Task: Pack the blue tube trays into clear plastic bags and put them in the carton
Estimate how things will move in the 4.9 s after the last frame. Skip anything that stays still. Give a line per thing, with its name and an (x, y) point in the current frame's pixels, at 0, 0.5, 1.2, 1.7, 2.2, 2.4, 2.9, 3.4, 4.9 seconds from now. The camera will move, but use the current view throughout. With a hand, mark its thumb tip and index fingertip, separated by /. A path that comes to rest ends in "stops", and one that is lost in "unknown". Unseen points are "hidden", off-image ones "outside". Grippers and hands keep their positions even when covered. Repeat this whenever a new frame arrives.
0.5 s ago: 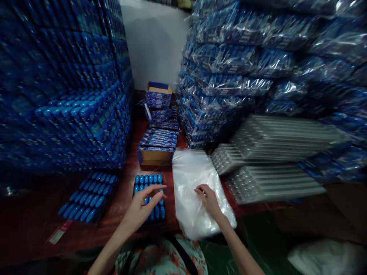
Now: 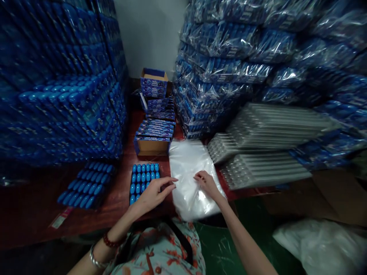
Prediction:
clear plastic bag: (193, 179) (193, 179) (194, 176) (191, 178) (192, 179) (193, 178) (189, 178) (155, 166) (135, 166)
left hand: (175, 186)/(179, 182) (175, 184)/(177, 177) (207, 206)/(207, 200) (179, 194)/(181, 189) (180, 191)/(182, 182) (188, 205)/(188, 170) (178, 172)/(174, 176) (152, 169)/(152, 169) (120, 187)/(123, 188)
right hand: (195, 177)/(195, 181) (199, 180)/(200, 175) (209, 186)/(213, 191) (195, 178)/(196, 178) (195, 174)/(193, 176) (196, 171)/(195, 175) (185, 174)/(182, 164) (165, 168)/(168, 164) (152, 178)/(154, 178)

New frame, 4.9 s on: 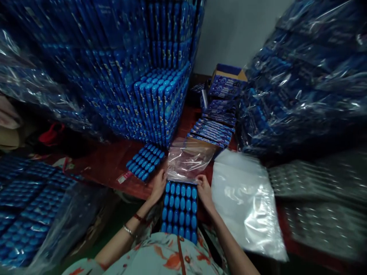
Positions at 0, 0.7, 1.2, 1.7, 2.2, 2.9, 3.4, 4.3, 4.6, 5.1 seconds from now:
tray of blue tubes: (180, 209) (180, 209) (180, 209) (180, 209) (184, 206) (193, 166) (189, 165) (188, 163) (185, 167) (194, 161)
clear plastic bag: (189, 162) (187, 167) (187, 170) (188, 177) (185, 202) (196, 159) (187, 158) (191, 155) (188, 162) (197, 162)
left hand: (167, 174)/(168, 175) (170, 180)/(169, 180) (169, 189)/(170, 185) (168, 193)/(167, 197) (163, 223)/(161, 231) (182, 140)/(183, 141) (184, 130)/(189, 129) (173, 128)/(180, 133) (179, 145)/(187, 148) (194, 188)/(203, 190)
right hand: (198, 178)/(198, 179) (201, 187)/(200, 179) (202, 192)/(201, 184) (210, 202)/(206, 203) (213, 237)/(210, 246) (232, 143)/(231, 148) (200, 138)/(189, 128) (217, 181)/(206, 167) (198, 164)/(188, 148) (233, 150)/(226, 146)

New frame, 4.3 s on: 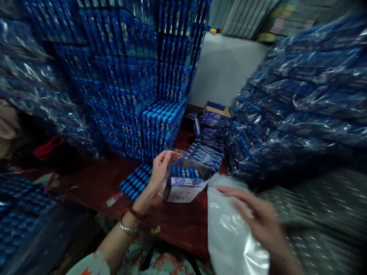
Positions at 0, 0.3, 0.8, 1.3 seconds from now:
clear plastic bag: (188, 176) (184, 183) (192, 183) (188, 187)
left hand: (173, 150)/(178, 155) (177, 166)/(184, 169) (189, 211)/(198, 213) (173, 205)/(180, 207)
right hand: (211, 202)/(201, 188) (193, 185)/(183, 169) (223, 173)/(217, 169) (204, 180)/(206, 181)

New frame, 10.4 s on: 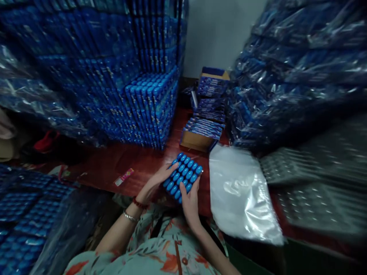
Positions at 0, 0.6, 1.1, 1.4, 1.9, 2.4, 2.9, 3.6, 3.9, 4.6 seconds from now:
tray of blue tubes: (183, 177) (193, 173) stops
clear plastic bag: (241, 192) (241, 192) (241, 192) (241, 192) (240, 187) (216, 163) (217, 159) (200, 143) (183, 150) (180, 166)
left hand: (179, 163)/(181, 167) (180, 165)/(179, 161) (169, 171)/(164, 160) (210, 195)/(213, 179) (221, 174)/(219, 178) (214, 160)/(210, 156) (214, 159)/(214, 163) (182, 130)/(190, 130) (161, 151)/(165, 151) (165, 171)/(168, 166)
right hand: (183, 184)/(199, 175) (188, 176)/(200, 170) (222, 206)/(225, 193) (231, 186)/(228, 192) (238, 185)/(235, 170) (224, 165)/(225, 162) (218, 158)/(220, 164) (233, 137)/(229, 140) (209, 147)/(204, 150) unknown

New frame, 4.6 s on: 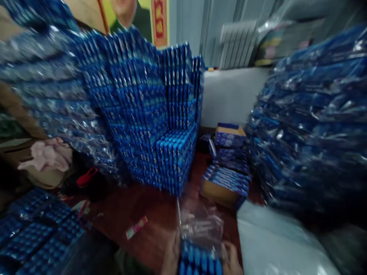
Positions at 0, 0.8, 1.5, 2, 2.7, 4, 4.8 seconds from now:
tray of blue tubes: (200, 261) (200, 261) (200, 261) (202, 266) (195, 218) (190, 210) (194, 209)
clear plastic bag: (200, 224) (200, 218) (199, 237) (195, 274) (200, 206) (196, 203) (203, 214)
left hand: (182, 229)/(186, 222) (178, 236)/(179, 229) (167, 270)/(171, 273) unknown

